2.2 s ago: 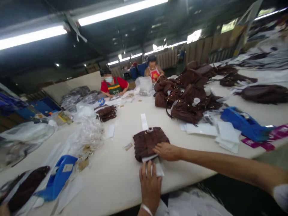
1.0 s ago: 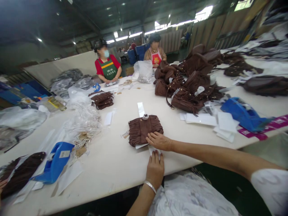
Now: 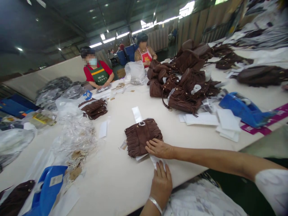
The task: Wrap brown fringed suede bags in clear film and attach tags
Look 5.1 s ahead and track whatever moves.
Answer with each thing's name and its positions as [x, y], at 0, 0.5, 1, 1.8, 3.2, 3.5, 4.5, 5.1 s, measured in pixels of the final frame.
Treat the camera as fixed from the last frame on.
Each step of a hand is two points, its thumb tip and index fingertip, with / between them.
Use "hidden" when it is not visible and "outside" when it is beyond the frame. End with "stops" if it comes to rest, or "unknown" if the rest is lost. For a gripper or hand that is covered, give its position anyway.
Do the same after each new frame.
left hand: [165, 176]/[166, 166] [164, 177]/[167, 166] [151, 151]/[154, 146] [149, 136]/[148, 127] [147, 138]/[147, 128] [147, 137]/[147, 127] [141, 137]/[133, 128] [142, 136]/[139, 128]
right hand: [151, 151]/[146, 148] [151, 153]/[146, 150] [152, 154]/[148, 150] [166, 141]/[164, 135] [154, 125]/[155, 125] [149, 121]/[148, 117] [141, 130]/[136, 129] [145, 134]/[138, 129]

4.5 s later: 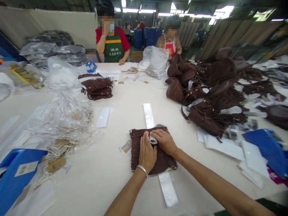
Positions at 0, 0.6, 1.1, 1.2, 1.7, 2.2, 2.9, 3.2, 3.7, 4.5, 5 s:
left hand: [153, 146]/[148, 133] [156, 146]/[154, 135] [158, 147]/[158, 137] [158, 147]/[159, 137] [158, 147]/[158, 137] [158, 148]/[158, 137] stops
right hand: [155, 138]/[149, 134] [159, 145]/[152, 136] [184, 203]/[186, 204] outside [192, 207]/[192, 204] [179, 205]/[171, 199] [177, 188]/[176, 185] [174, 195]/[170, 186] [172, 201]/[172, 204] [182, 210]/[173, 207] outside/[172, 212]

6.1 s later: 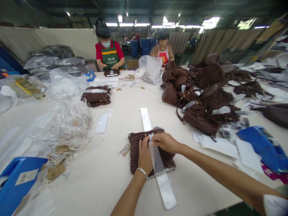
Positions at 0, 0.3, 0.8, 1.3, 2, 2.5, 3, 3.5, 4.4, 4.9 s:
brown fringed suede bag: [151, 152] [151, 152] [150, 152] [151, 151] [151, 148] [152, 149] [151, 148] [151, 146] [151, 151] [151, 153]
clear film strip: [156, 157] [156, 155] [156, 155] [156, 153] [156, 152] [156, 150] [156, 148] [156, 149] [157, 153] [157, 154]
right hand: [154, 143]/[153, 145] [153, 142]/[153, 143] [153, 140]/[152, 141] [154, 140]/[153, 140] [155, 141]/[155, 137] [150, 119]/[148, 118] [146, 116]/[145, 116] [146, 115]/[146, 112] [147, 113]/[146, 112] [155, 139]/[151, 134]

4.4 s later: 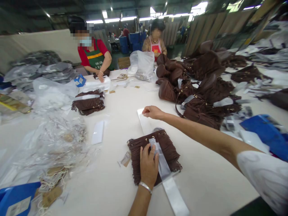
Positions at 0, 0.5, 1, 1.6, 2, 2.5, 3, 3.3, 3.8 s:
left hand: [156, 155]/[156, 146] [157, 156]/[157, 148] [157, 157]/[156, 153] [154, 157]/[154, 153] [152, 156]/[153, 156] [150, 155]/[153, 158] stops
right hand: [144, 116]/[143, 115] [157, 145]/[151, 140] [158, 154]/[157, 153] [160, 157]/[158, 157] [160, 158]/[158, 158] [160, 159]/[158, 159] [160, 161]/[158, 161] [160, 161]/[158, 161] [161, 164]/[159, 163]

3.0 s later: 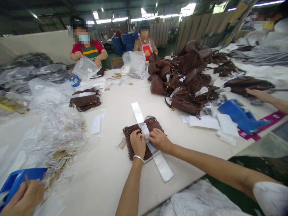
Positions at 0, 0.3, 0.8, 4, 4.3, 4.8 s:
right hand: [150, 139]/[149, 140] [150, 140]/[149, 140] [151, 143]/[150, 143] [235, 122]/[230, 124] [176, 135]/[174, 136] [151, 141]/[151, 141]

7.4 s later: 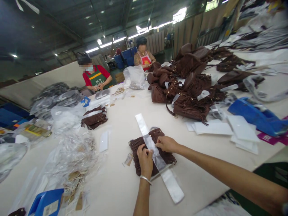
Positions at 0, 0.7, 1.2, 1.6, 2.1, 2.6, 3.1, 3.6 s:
left hand: [150, 151]/[151, 155] [147, 149]/[149, 152] [150, 145]/[142, 137] [152, 145]/[143, 137] [149, 151]/[141, 141] [147, 152]/[140, 143] [159, 175]/[150, 162] [165, 168]/[159, 156]
right hand: [156, 145]/[158, 146] [153, 136]/[154, 137] [148, 131]/[151, 132] [148, 131]/[151, 133] [150, 146]/[145, 137] [149, 145]/[145, 135] [169, 146]/[168, 143] [169, 143]/[170, 147]

